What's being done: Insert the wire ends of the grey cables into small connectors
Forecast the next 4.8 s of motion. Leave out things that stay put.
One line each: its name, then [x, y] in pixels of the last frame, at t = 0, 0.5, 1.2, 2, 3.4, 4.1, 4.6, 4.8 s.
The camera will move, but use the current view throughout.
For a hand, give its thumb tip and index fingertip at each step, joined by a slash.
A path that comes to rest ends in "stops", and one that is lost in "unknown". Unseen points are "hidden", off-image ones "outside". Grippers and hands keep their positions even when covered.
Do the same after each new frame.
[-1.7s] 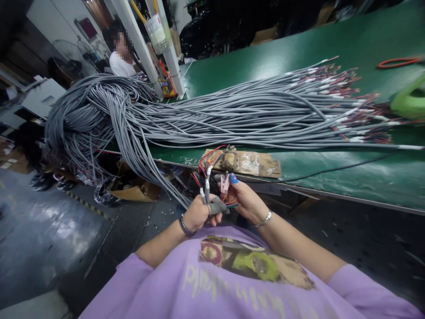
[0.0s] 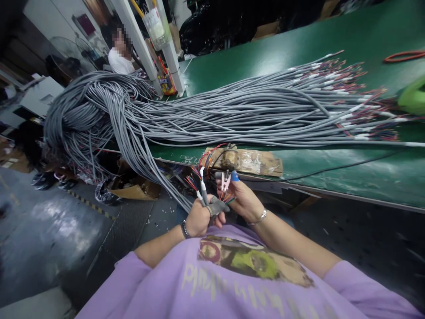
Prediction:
left hand: [227, 201]/[223, 209] [227, 205]/[220, 213] [227, 202]/[223, 209] [229, 202]/[222, 211] [221, 202]/[218, 210] [222, 203]/[217, 213] [225, 205]/[220, 218] [222, 202]/[219, 214]
right hand: [225, 171]/[221, 178] [234, 169]/[221, 179] [224, 170]/[221, 177] [230, 168]/[220, 179] [230, 171]/[220, 179] [224, 204]/[220, 200] [220, 205]/[221, 205] [218, 201]/[221, 202]

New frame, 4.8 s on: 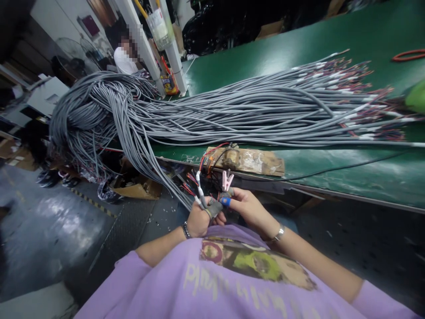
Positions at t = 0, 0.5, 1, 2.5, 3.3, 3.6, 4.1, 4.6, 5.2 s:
left hand: [223, 200]/[220, 212] [223, 197]/[221, 205] [227, 195]/[222, 205] [229, 202]/[226, 214] [216, 197]/[215, 205] [225, 206]/[221, 215] [223, 202]/[220, 212] [216, 195]/[215, 203] [223, 200]/[223, 208]
right hand: [219, 200]/[222, 201] [236, 177]/[229, 191] [231, 169]/[222, 181] [231, 201]/[230, 200] [219, 197]/[224, 202] [217, 197]/[219, 202] [217, 198]/[219, 201] [220, 197]/[227, 203] [229, 176]/[226, 189]

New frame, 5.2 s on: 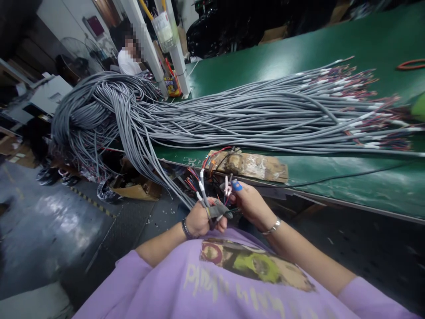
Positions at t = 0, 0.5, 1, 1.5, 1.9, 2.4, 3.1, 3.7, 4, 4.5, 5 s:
bunch of grey cables with stripped wire ends: [203, 198] [205, 197] [204, 198] [201, 200] [203, 199] [203, 199] [201, 202] [204, 202] [203, 203] [204, 206] [213, 208]
left hand: [225, 205]/[224, 213] [226, 203]/[226, 211] [227, 205]/[225, 213] [225, 203]/[224, 210] [225, 202]/[224, 208] [226, 202]/[224, 209] [225, 202]/[223, 210] [227, 201]/[225, 211] [226, 203]/[223, 210] [229, 211]/[224, 219] [240, 219]/[230, 230]
right hand: [232, 180]/[227, 193] [229, 176]/[226, 182] [236, 174]/[223, 182] [230, 174]/[223, 184] [229, 174]/[223, 181] [232, 172]/[224, 182] [235, 180]/[231, 193] [232, 178]/[224, 181] [235, 177]/[223, 182] [233, 201]/[229, 206] [223, 210]/[228, 215]

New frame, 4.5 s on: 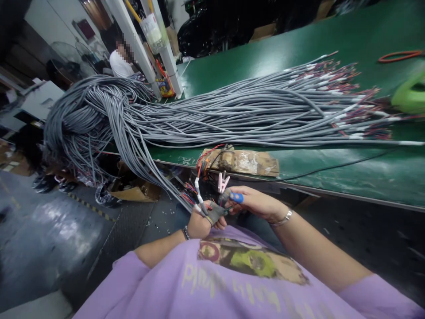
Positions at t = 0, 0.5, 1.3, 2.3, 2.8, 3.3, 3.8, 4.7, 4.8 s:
bunch of grey cables with stripped wire ends: [200, 205] [209, 206] [198, 203] [199, 200] [197, 201] [196, 201] [192, 201] [199, 195] [199, 195]
left hand: [224, 207]/[220, 216] [235, 215]/[227, 227] [220, 205]/[221, 213] [221, 203]/[221, 214] [218, 201]/[219, 212] [216, 200]/[217, 211] [212, 196]/[210, 204] [222, 199]/[222, 207] [222, 200]/[221, 207]
right hand: [228, 198]/[224, 204] [218, 208]/[224, 212] [222, 195]/[222, 198] [221, 192]/[227, 198] [216, 200]/[222, 203] [216, 200]/[224, 204] [220, 206]/[226, 209] [223, 173]/[219, 179] [223, 173]/[219, 179]

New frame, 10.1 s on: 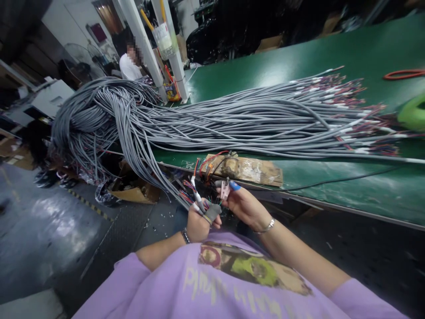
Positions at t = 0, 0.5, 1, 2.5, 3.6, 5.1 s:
bunch of grey cables with stripped wire ends: [199, 205] [203, 202] [199, 205] [186, 210] [201, 211] [200, 208]
left hand: [219, 204]/[215, 212] [228, 201]/[218, 211] [219, 203]/[215, 211] [204, 205]/[218, 203] [220, 212]/[215, 223] [219, 207]/[217, 223]
right hand: [228, 181]/[221, 186] [230, 181]/[222, 184] [236, 182]/[224, 188] [229, 217]/[230, 219] [214, 208]/[221, 211] [215, 205]/[222, 209]

